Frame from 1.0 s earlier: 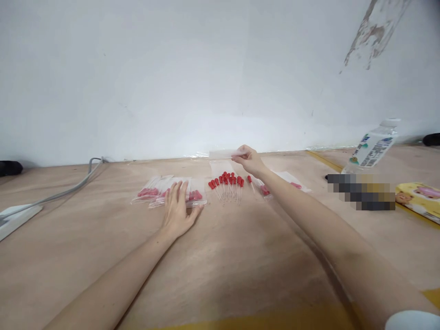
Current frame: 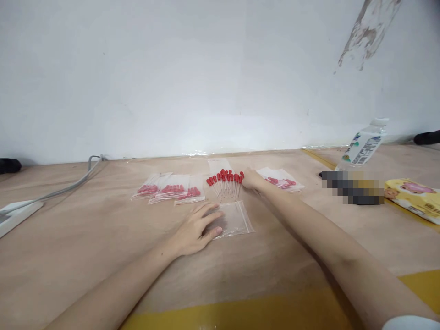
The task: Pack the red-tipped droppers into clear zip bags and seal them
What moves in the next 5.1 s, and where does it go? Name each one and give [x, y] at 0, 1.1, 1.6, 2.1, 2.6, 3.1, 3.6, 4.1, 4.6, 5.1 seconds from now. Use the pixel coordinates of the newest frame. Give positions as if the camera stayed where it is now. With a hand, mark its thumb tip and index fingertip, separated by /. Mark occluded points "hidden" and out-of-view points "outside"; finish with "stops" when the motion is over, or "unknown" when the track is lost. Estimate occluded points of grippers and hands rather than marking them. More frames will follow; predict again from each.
red-tipped dropper: [246, 184] [253, 205] [244, 215] [235, 223] [233, 224] [235, 223] [234, 228] [233, 230] [235, 229] [235, 227]
red-tipped dropper: hidden hidden hidden hidden hidden [239, 186] [239, 186] [241, 187] [266, 198] [250, 214]
left hand: [221, 230]/[226, 216] [223, 232]/[227, 216] [223, 230]/[226, 209] [220, 235]/[226, 218] [222, 237]/[228, 216] [220, 236]/[223, 212] [221, 235]/[218, 229] [220, 234]/[220, 227] [221, 234]/[226, 216] [221, 233]/[226, 213]
right hand: [242, 181]/[241, 178] [257, 199]/[263, 194] [250, 219]/[253, 212] [243, 221]/[242, 224] [245, 222]/[247, 219] [248, 214]/[256, 215] [248, 193]/[248, 194] [239, 178]/[240, 180] [274, 180]/[277, 180] [261, 215]/[261, 211]

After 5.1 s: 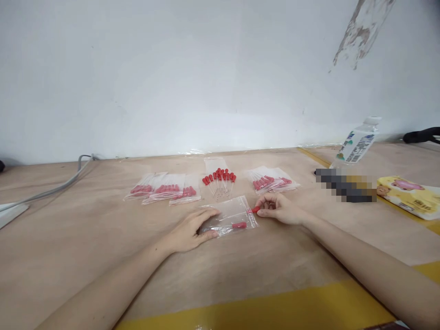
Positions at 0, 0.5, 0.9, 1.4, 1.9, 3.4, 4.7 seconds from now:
red-tipped dropper: [246, 213] [233, 219] [231, 221] stops
red-tipped dropper: hidden hidden [232, 185] [235, 183] [259, 197] [230, 216] [229, 216]
red-tipped dropper: hidden hidden hidden hidden [230, 183] [230, 183] [242, 208]
right hand: [257, 214]/[258, 210] [245, 216]/[245, 218] [241, 182]/[240, 182] [241, 167]/[240, 174] [268, 182]/[272, 185] [233, 175]/[234, 179] [250, 208]/[251, 204]

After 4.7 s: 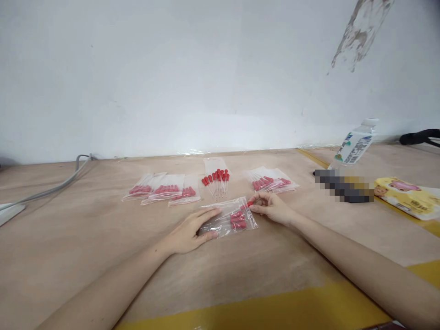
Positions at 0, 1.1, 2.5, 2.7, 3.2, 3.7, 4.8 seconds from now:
clear zip bag: [228, 217] [228, 217] [228, 218] [228, 218] [227, 218] [225, 218] [256, 181]
red-tipped dropper: [242, 208] [227, 214] hidden hidden hidden hidden hidden
red-tipped dropper: [225, 182] [224, 180] [244, 198] [245, 201] [234, 208] [226, 212] hidden
left hand: [217, 233]/[223, 211] [217, 234]/[223, 214] [217, 233]/[223, 211] [217, 234]/[223, 212] [217, 233]/[223, 212] [217, 234]/[224, 213] [199, 204]/[195, 195]
right hand: [249, 208]/[251, 204] [221, 179]/[224, 174] [254, 190]/[258, 187] [255, 193]/[258, 191] [244, 208]/[241, 207] [238, 204]/[240, 206] [264, 183]/[271, 194]

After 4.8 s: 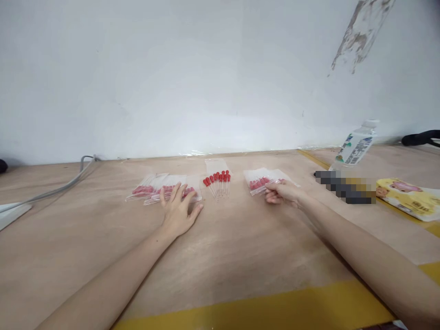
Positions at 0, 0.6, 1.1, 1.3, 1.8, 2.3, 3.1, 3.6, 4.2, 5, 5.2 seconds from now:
clear zip bag: [216, 168] [216, 168] [214, 160] [215, 141] [214, 207] [221, 213] [224, 218] [224, 216] [224, 219] [224, 216] [226, 215]
red-tipped dropper: hidden hidden hidden [234, 181] [234, 181] [239, 186] [254, 196] [239, 213] [237, 218] [230, 223] [233, 221]
left hand: [201, 204]/[197, 195] [200, 205]/[196, 192] [200, 206]/[196, 193] [200, 206]/[196, 192] [204, 203]/[205, 196] [211, 230]/[218, 233] [217, 231]/[222, 215] [218, 231]/[221, 210] [215, 231]/[222, 217] stops
right hand: [265, 184]/[272, 195] [233, 171]/[234, 172] [226, 165]/[227, 165] [231, 151]/[232, 152] [223, 215]/[234, 224] [241, 177]/[246, 176] [264, 181]/[265, 181] [249, 213]/[250, 206] [246, 217]/[248, 213] [240, 220]/[242, 219] [243, 213]/[249, 215]

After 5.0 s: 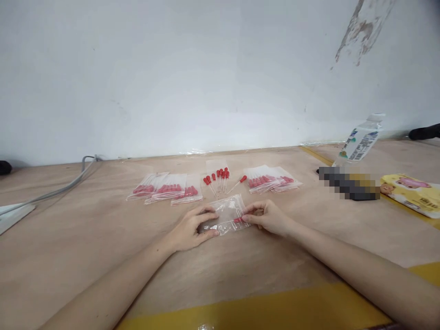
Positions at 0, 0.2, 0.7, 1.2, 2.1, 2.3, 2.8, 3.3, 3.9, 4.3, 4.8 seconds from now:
red-tipped dropper: [239, 183] [239, 183] [239, 183] [241, 181] [242, 210] [235, 214] [228, 218] stops
red-tipped dropper: hidden hidden hidden hidden hidden hidden [224, 180] [225, 180] [253, 180] [248, 198] [233, 212]
left hand: [217, 232]/[222, 217] [216, 233]/[222, 215] [215, 233]/[224, 217] [215, 232]/[224, 217] [216, 232]/[224, 213] [216, 232]/[224, 213] [216, 232]/[223, 214] [215, 232]/[223, 215] [216, 232]/[224, 215] [215, 231]/[220, 206] [215, 231]/[221, 207]
right hand: [240, 219]/[243, 217] [243, 212]/[250, 213] [250, 186]/[248, 189] [249, 181]/[247, 182] [251, 212]/[246, 212] [248, 214]/[246, 211] [245, 209]/[241, 209] [227, 171]/[228, 175] [256, 162]/[260, 163] [258, 188]/[262, 188] [244, 210]/[246, 210]

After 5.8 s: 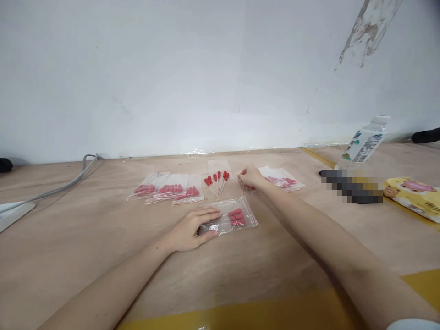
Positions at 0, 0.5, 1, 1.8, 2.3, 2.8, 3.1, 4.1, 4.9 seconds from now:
red-tipped dropper: [241, 182] [259, 192] [251, 199] [232, 209] [227, 210] [229, 211] [228, 211] [228, 214] hidden
red-tipped dropper: hidden hidden hidden [224, 182] [224, 182] [224, 182] [227, 181] [255, 195] [238, 204]
right hand: [238, 177]/[240, 176] [268, 178]/[274, 180] [260, 188]/[265, 189] [242, 203]/[241, 203] [245, 193]/[242, 194] [227, 175]/[228, 177] [234, 168]/[233, 168] [264, 181]/[268, 185] [246, 204]/[246, 200]

